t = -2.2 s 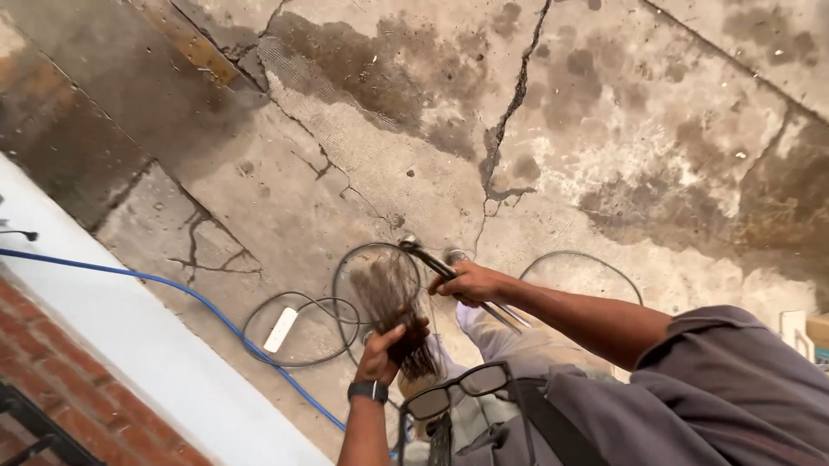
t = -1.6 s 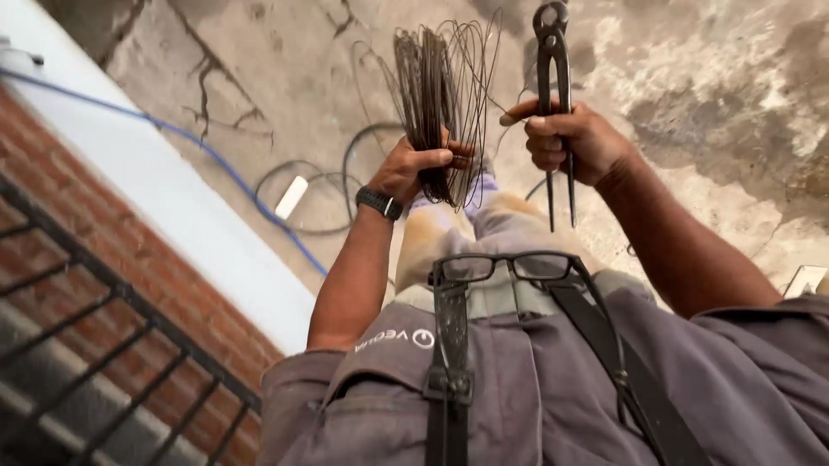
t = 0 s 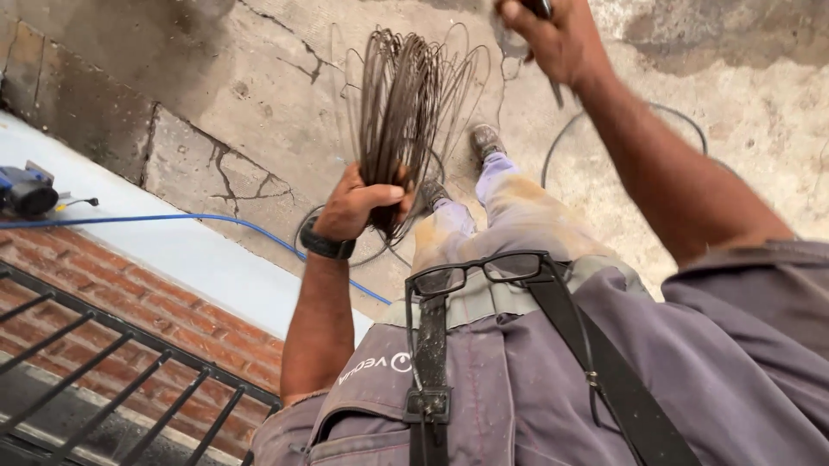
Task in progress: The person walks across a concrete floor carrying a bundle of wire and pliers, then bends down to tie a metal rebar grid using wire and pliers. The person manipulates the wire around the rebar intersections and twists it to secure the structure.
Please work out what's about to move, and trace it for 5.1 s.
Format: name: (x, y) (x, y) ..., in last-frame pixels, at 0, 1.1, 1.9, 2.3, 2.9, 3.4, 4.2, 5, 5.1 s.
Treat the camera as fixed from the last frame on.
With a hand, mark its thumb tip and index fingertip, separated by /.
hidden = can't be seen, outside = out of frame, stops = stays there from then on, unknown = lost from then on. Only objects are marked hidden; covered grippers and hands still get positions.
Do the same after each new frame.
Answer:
coil of dark wire: (396, 127) (323, 140) (300, 122) (342, 65) outside outside outside outside outside
long black pliers: (547, 32) (632, 67) (776, 151) outside outside outside outside outside hidden
thin strand of wire: hidden hidden hidden (654, 223) (789, 170) outside outside outside outside
left hand: (402, 191)/(407, 178) (279, 207)/(290, 207) (303, 131)/(298, 126) (374, 22)/(361, 27) outside outside outside unknown
right hand: (507, 2)/(507, 17) (628, 4)/(617, 6) unknown

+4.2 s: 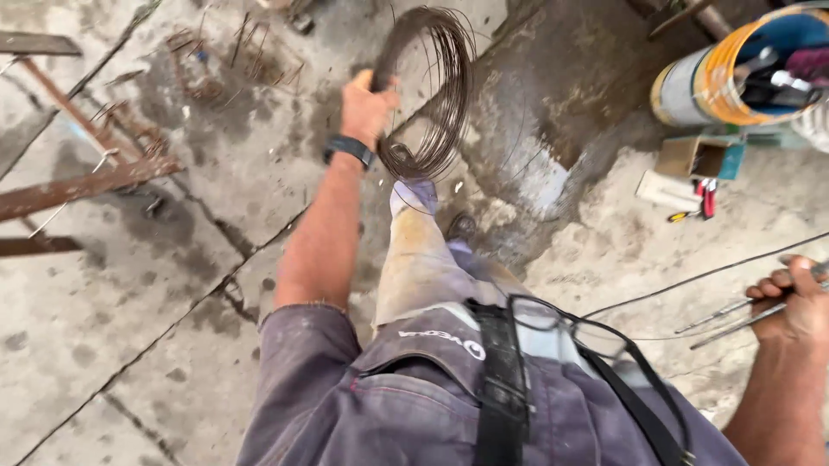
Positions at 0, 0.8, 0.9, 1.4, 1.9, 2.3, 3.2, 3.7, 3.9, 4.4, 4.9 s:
coil of dark wire: (425, 93) (348, 5) stops
long black pliers: (767, 306) (490, 30) (439, 21) outside outside outside stops
thin strand of wire: (648, 338) (484, 160) (457, 131) outside outside outside outside outside outside outside outside
left hand: (393, 91)/(389, 75) outside outside outside outside outside outside outside outside outside outside
right hand: (791, 250)/(791, 258) (462, 4)/(466, 17) (414, 6)/(420, 19) outside outside outside outside outside outside outside outside

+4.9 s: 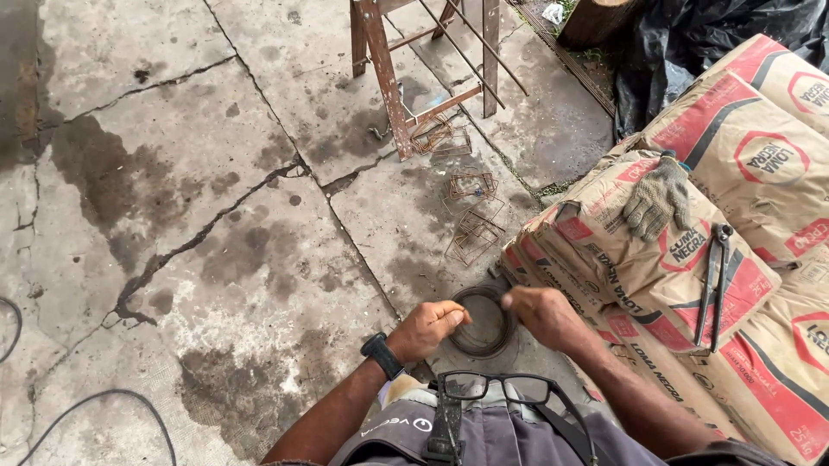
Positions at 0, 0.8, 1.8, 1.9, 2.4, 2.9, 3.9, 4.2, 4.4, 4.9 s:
thin strand of wire: (482, 315) (505, 298) (517, 302) (516, 299) (507, 302) (502, 327) (520, 281) (525, 280) (524, 282) (523, 327)
left hand: (461, 313)/(468, 321) (504, 298)/(504, 314) (509, 304)/(512, 316) (512, 304)/(514, 316) (504, 308)/(497, 314) (486, 323)/(462, 319) (515, 275)/(519, 313) (522, 276)/(516, 314) (516, 283)/(514, 314) (519, 328)/(499, 327)
right hand: (502, 304)/(509, 320) (521, 249)/(510, 268) (542, 239)/(549, 270) (543, 236)/(553, 270) (511, 291)/(511, 280) (518, 332)/(531, 350) (544, 226)/(520, 227) (551, 223)/(554, 254) (558, 229)/(562, 256) (533, 333)/(539, 339)

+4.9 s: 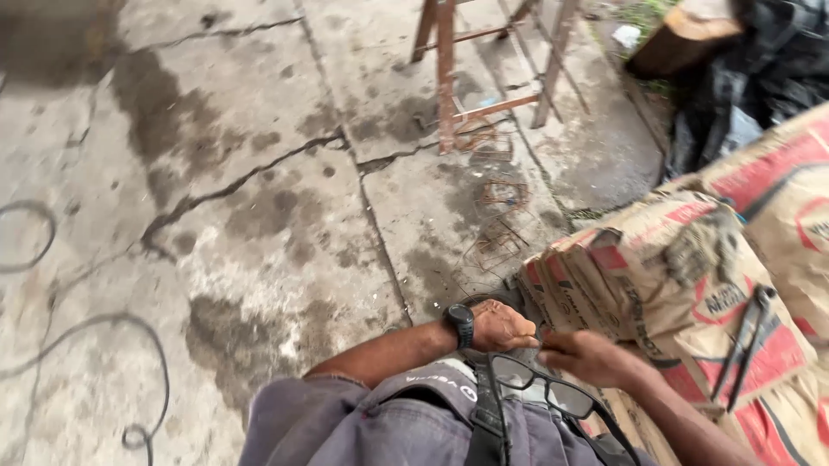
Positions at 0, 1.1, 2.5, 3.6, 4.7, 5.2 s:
thin strand of wire: (539, 342) (552, 331) (558, 342) (567, 304) hidden (518, 355)
left hand: (534, 342)/(513, 336) (521, 321)/(512, 327) (546, 333)/(545, 334) (561, 322)/(553, 313) (555, 354)/(544, 346) (508, 346)/(488, 343)
right hand: (548, 350)/(553, 357) (582, 337)/(567, 358) (560, 352)/(580, 362) (607, 268)/(591, 298) (538, 345)/(546, 317) (529, 375)/(537, 377)

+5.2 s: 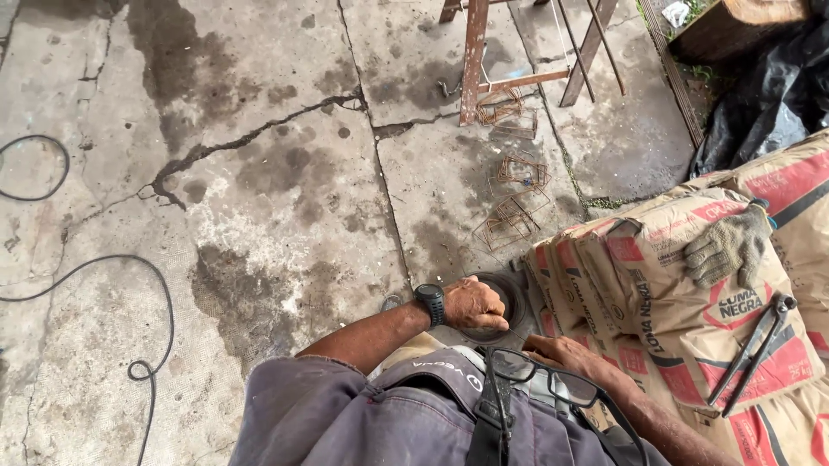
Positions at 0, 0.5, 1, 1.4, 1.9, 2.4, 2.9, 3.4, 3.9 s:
thin strand of wire: (517, 334) (523, 300) (538, 290) (544, 284) (524, 355) (545, 305) (553, 307) (529, 328) (520, 326)
left hand: (508, 324)/(488, 318) (506, 295)/(498, 306) (531, 297)/(534, 309) (505, 305)/(502, 315) (517, 350)/(517, 349) (522, 300)/(519, 317) (536, 306)/(533, 304) (526, 336)/(520, 334) (510, 313)/(515, 306)
right hand: (525, 354)/(532, 357) (540, 304)/(536, 317) (593, 225)/(574, 253) (576, 262)/(578, 265) (518, 364)/(538, 367) (574, 293)/(558, 297) (634, 254)/(605, 287) (510, 354)/(531, 334) (516, 339)/(538, 355)

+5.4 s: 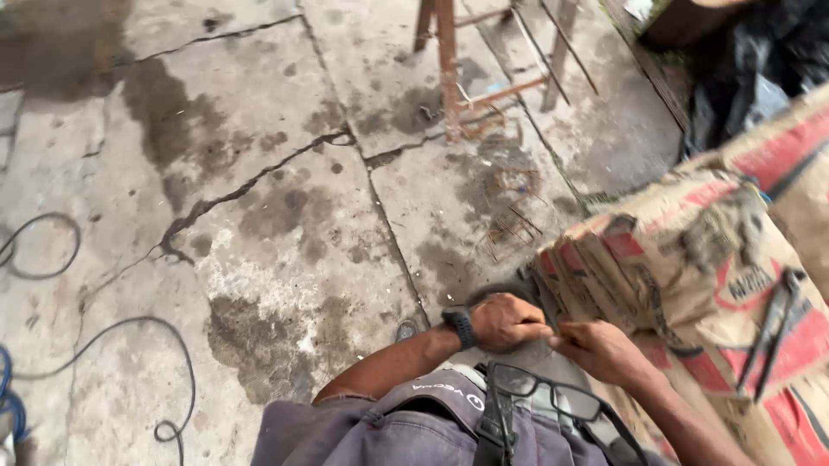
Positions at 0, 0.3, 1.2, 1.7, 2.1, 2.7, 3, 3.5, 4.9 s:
thin strand of wire: (552, 334) (545, 297) (570, 305) (545, 345) (539, 307) (538, 284) (487, 248) (536, 281) (540, 292)
left hand: (548, 324)/(541, 328) (529, 305)/(531, 314) (540, 317)/(542, 324) (543, 341)/(532, 341) (523, 298)/(528, 296) (531, 288)/(529, 285) (549, 280)/(551, 285) (539, 293)/(531, 306) (532, 286)/(527, 311)
right hand: (551, 346)/(573, 346) (580, 308)/(556, 295) (624, 269)/(620, 279) (527, 363)/(558, 365) (549, 327)/(566, 344) (518, 273)/(526, 289) (476, 245)/(492, 230) (527, 299)/(538, 277) (559, 219)/(558, 256)

